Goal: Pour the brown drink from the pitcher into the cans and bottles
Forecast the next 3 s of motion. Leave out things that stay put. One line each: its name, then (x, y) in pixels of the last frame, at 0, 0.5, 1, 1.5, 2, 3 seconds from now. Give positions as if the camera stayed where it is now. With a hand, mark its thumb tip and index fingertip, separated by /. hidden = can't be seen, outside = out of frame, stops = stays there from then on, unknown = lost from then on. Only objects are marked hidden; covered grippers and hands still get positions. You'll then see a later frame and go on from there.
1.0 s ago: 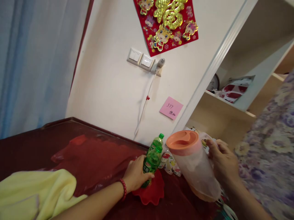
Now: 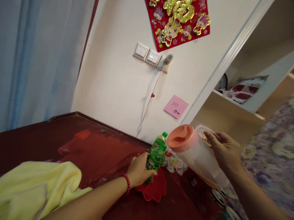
translucent pitcher with orange-pink lid: (198, 156) (198, 154) (197, 153) (197, 151) stops
right hand: (205, 131)/(206, 136) (203, 129)/(206, 135) (200, 128)/(205, 134) (198, 126)/(204, 132) stops

